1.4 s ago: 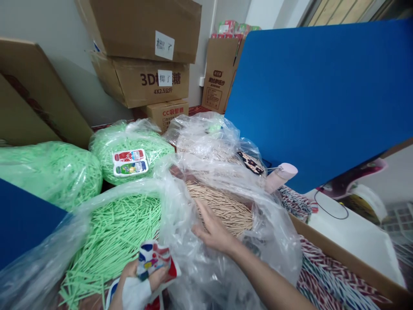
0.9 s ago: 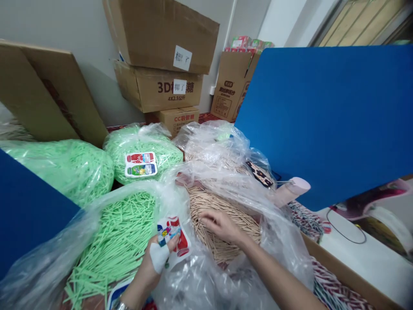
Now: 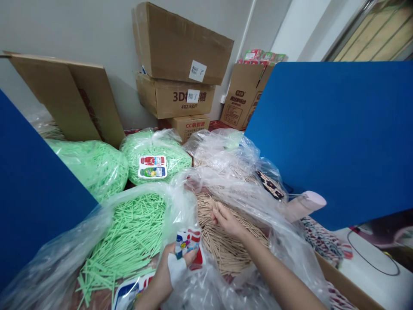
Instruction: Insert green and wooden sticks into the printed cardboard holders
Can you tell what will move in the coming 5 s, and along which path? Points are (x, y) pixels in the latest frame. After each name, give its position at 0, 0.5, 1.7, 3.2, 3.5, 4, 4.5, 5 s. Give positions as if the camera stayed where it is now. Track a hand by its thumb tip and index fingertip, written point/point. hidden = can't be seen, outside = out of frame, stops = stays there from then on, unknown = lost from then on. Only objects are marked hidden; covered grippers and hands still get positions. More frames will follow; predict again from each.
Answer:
printed soda-bottle pouch: (189, 249) (184, 254) (185, 254) (184, 247) (168, 268) outside outside (137, 309)
bunch of tan wooden sticks: (212, 209) (214, 211) (207, 216) hidden hidden hidden hidden hidden
left hand: (197, 252)/(191, 256) (191, 256)/(183, 262) (192, 258)/(186, 261) (192, 252)/(185, 243) (176, 265)/(169, 274) outside outside outside
right hand: (214, 211)/(208, 210) (216, 214)/(212, 213) (211, 218)/(207, 220) (191, 234)/(185, 225) (173, 258)/(180, 254) (143, 240)/(137, 241) (131, 267)/(131, 268) (128, 233)/(132, 241)

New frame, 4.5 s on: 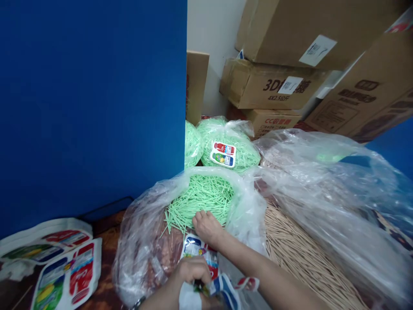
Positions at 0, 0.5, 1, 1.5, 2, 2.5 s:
printed soda-bottle pouch: (223, 288) (216, 260) (207, 224) (210, 216) (204, 215) (164, 236)
bunch of green sticks: hidden (212, 207) (248, 187) (214, 211) hidden hidden
left hand: (217, 286)/(203, 297) (216, 272)/(201, 272) (202, 232)/(196, 242) (205, 228)/(202, 231) (194, 222)/(201, 215) (169, 235)/(168, 233)
right hand: (198, 224)/(196, 225) (209, 199)/(208, 207) (242, 192)/(231, 189) (231, 219)/(221, 188) (220, 208)/(219, 205) (206, 246)/(206, 240)

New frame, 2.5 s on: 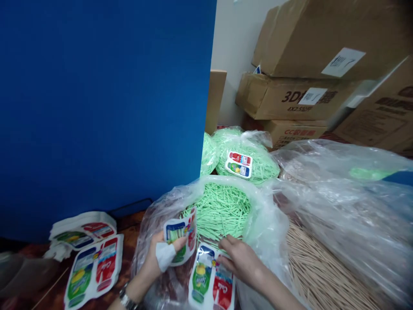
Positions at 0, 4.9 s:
printed soda-bottle pouch: (181, 239) (188, 217)
printed soda-bottle pouch: (214, 277) (249, 282)
left hand: (186, 238)/(184, 236) (275, 296)/(261, 295)
right hand: (220, 256)/(221, 250) (324, 277)/(312, 272)

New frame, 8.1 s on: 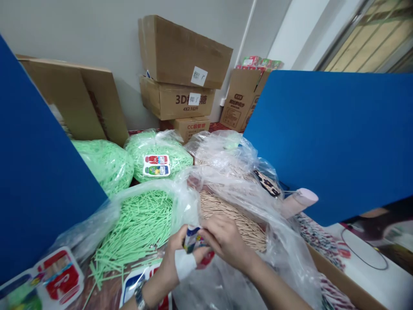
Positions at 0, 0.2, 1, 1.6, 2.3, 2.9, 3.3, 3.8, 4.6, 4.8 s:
printed soda-bottle pouch: (199, 246) (184, 250) (150, 306) (153, 291) (132, 253) (120, 252) (124, 247) (122, 242) (103, 248) (108, 246)
bunch of green sticks: hidden hidden hidden (140, 233) (139, 196) (143, 198) (143, 205) (118, 238) hidden hidden
left hand: (203, 247)/(196, 243) (187, 249)/(179, 260) outside (148, 303)/outside (129, 267)/(120, 285) (129, 263)/(122, 276) (132, 259)/(128, 266) (126, 256)/(123, 261) (102, 262)/(96, 270) (104, 264)/(99, 271)
right hand: (202, 233)/(201, 230) (183, 246)/(192, 243) (131, 257)/(131, 257) (135, 236)/(135, 239) (134, 197)/(131, 200) (137, 204)/(132, 206) (135, 210)/(129, 220) (127, 229)/(121, 214) outside (156, 295)/(153, 295)

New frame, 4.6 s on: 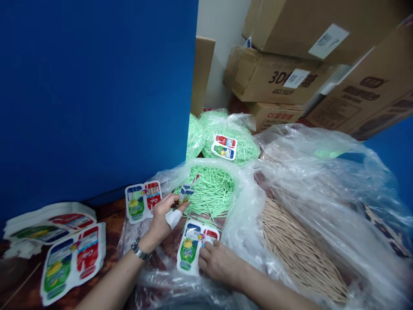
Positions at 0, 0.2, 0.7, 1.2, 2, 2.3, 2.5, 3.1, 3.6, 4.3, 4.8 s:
printed soda-bottle pouch: (187, 193) (190, 193) (196, 201) (199, 206) (203, 208) (202, 214) (201, 208) (200, 205) (192, 201) (199, 211) (197, 213)
left hand: (187, 203)/(182, 205) (188, 204)/(183, 207) (191, 212)/(190, 212) (194, 217)/(193, 217) (201, 219)/(195, 223) (201, 221)/(196, 226) (199, 212)/(197, 213) (199, 213)/(195, 204) (193, 208)/(192, 208) (200, 218)/(192, 224) (200, 219)/(202, 220)
right hand: (202, 265)/(204, 263) (208, 247)/(205, 245) (210, 212)/(212, 205) (223, 204)/(223, 190) (217, 202)/(209, 198) (210, 208)/(200, 197) (220, 197)/(215, 188) (215, 198)/(211, 197) (208, 213)/(205, 211) (215, 201)/(214, 188) (205, 215)/(199, 210)

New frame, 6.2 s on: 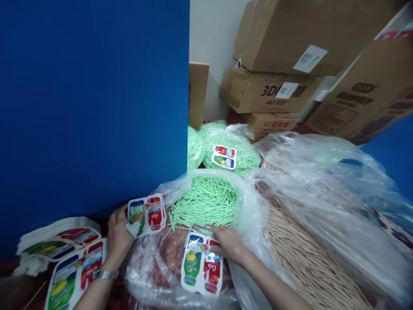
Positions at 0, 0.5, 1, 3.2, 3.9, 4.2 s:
printed soda-bottle pouch: (203, 262) (210, 243) (246, 257) (256, 242) (277, 241) (287, 238)
bunch of tan wooden sticks: hidden hidden hidden (302, 225) (331, 220) (319, 226)
left hand: (141, 214)/(129, 205) (201, 254)/(195, 225) unknown
right hand: (214, 247)/(214, 236) (221, 231)/(221, 237) (242, 236)/(239, 239) (303, 216)/(291, 215) (329, 220)/(316, 214) (318, 226)/(299, 219)

